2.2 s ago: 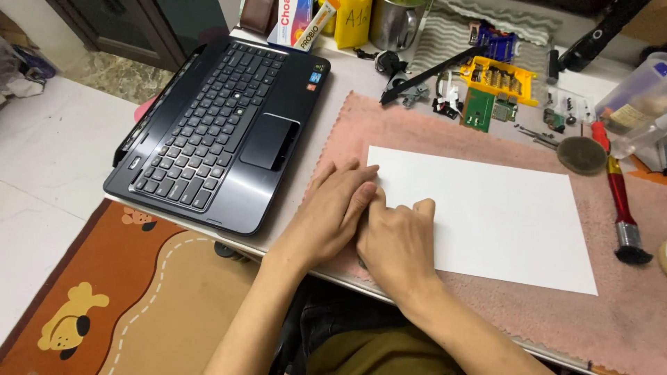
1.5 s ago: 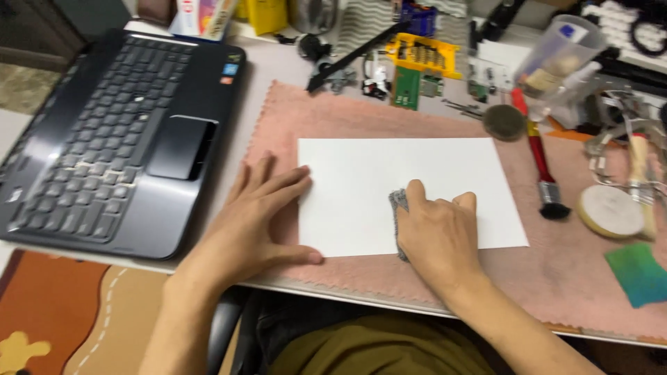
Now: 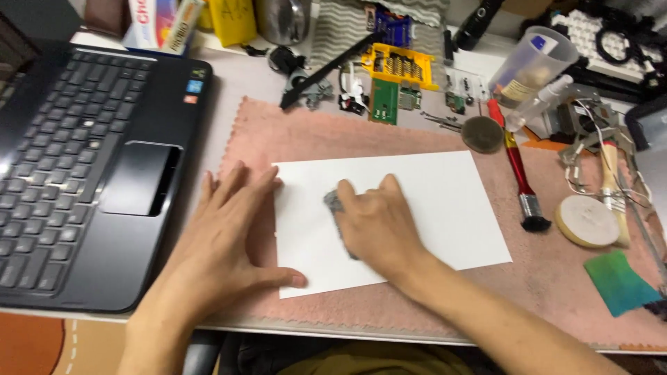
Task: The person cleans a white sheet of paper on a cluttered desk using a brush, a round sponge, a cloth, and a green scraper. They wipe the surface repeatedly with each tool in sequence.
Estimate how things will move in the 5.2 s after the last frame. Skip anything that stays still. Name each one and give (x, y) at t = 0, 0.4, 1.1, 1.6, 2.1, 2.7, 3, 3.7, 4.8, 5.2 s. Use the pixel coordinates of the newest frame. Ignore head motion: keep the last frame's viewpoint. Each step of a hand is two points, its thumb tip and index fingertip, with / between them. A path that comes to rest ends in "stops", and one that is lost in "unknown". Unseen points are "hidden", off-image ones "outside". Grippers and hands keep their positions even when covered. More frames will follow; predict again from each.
gray cleaning cloth pad: (346, 219) (467, 208) (396, 186) (293, 188) (461, 176) (389, 195) (299, 145) (288, 223) (324, 178) (343, 288)
left hand: (304, 291)/(274, 175) (303, 291)/(279, 179) (291, 260)/(267, 200) (291, 260)/(268, 234) (285, 260)/(270, 235) (283, 239)/(256, 225) (285, 242)/(249, 186) (283, 253)/(285, 160) (300, 194)/(303, 160) (301, 193)/(307, 161)
right hand: (341, 206)/(345, 205) (461, 193)/(470, 196) (378, 162)/(392, 162) (294, 174)/(291, 173) (462, 162)/(469, 162) (379, 177)/(375, 189) (309, 151)/(286, 130) (306, 230)/(264, 209) (352, 185)/(305, 164) (365, 316)/(319, 285)

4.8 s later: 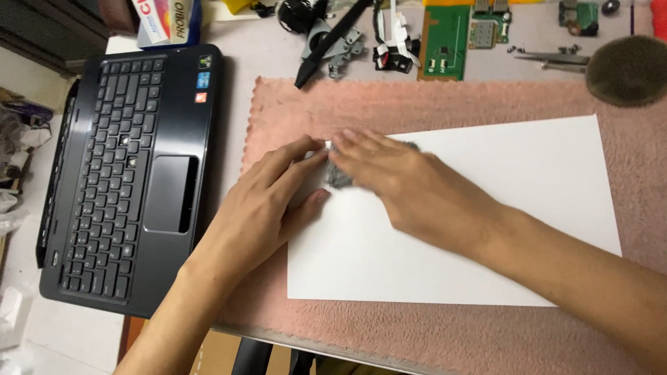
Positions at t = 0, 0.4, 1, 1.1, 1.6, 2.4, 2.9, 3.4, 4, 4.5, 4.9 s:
gray cleaning cloth pad: (360, 167) (378, 310) (400, 159) (402, 191) (444, 248) (497, 323) (537, 162) outside outside stops
left hand: (323, 196)/(326, 153) (325, 195)/(328, 154) (367, 175)/(373, 134) (367, 174)/(372, 132) (360, 180)/(389, 140) (433, 186)/(444, 150) (496, 212)/(505, 160) (506, 216)/(522, 165) (435, 178)/(397, 207) (525, 246)/(522, 248) outside
right hand: (395, 175)/(329, 157) (395, 363)/(341, 315) (453, 176)/(383, 148) (460, 202)/(382, 184) (510, 270)/(437, 242) (526, 359)/(473, 330) (562, 193)/(523, 156) outside outside outside outside

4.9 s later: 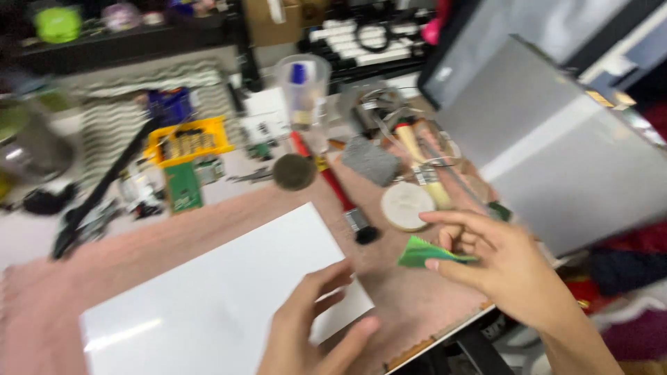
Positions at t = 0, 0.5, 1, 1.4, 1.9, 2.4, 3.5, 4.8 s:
green and blue cloth: (429, 253) (315, 311) (211, 342) (151, 323) (139, 329) (140, 323) (142, 325) outside
left hand: (373, 316)/(351, 266) (293, 293)/(307, 283) (196, 314)/(201, 320) (50, 338)/(45, 345) outside/(45, 365) outside/(63, 325) outside/(93, 313) (71, 338)/(103, 311)
right hand: (428, 267)/(419, 222) (327, 310)/(313, 259) (207, 358)/(196, 353) (139, 330)/(146, 338) (180, 338)/(104, 339) (186, 333)/(102, 325) (174, 333)/(111, 325) outside

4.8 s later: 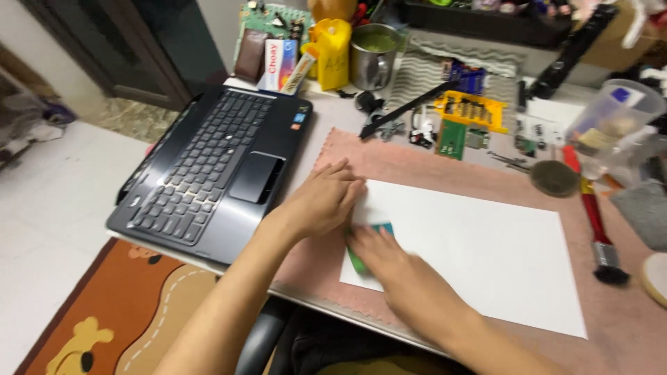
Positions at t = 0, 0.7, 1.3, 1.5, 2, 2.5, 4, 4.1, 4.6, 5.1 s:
green and blue cloth: (369, 247) (355, 269) (392, 239) (380, 275) (387, 257) (385, 208) (395, 224) (402, 234) (424, 211) (414, 216)
left hand: (360, 185)/(365, 185) (368, 186)/(362, 200) (353, 266)/(369, 187) (346, 286)/(369, 188) (347, 290)/(369, 185) (353, 289)/(371, 176) (348, 300)/(373, 196) (364, 301)/(374, 195) (384, 290)/(391, 200) (385, 289)/(389, 192)
right hand: (402, 276)/(348, 234) (383, 292)/(333, 265) (405, 255)/(365, 247) (389, 286)/(358, 266) (400, 285)/(366, 257) (411, 234)/(365, 212) (423, 253)/(378, 213) (439, 258)/(388, 221) (454, 248)/(404, 204) (446, 251)/(399, 211)

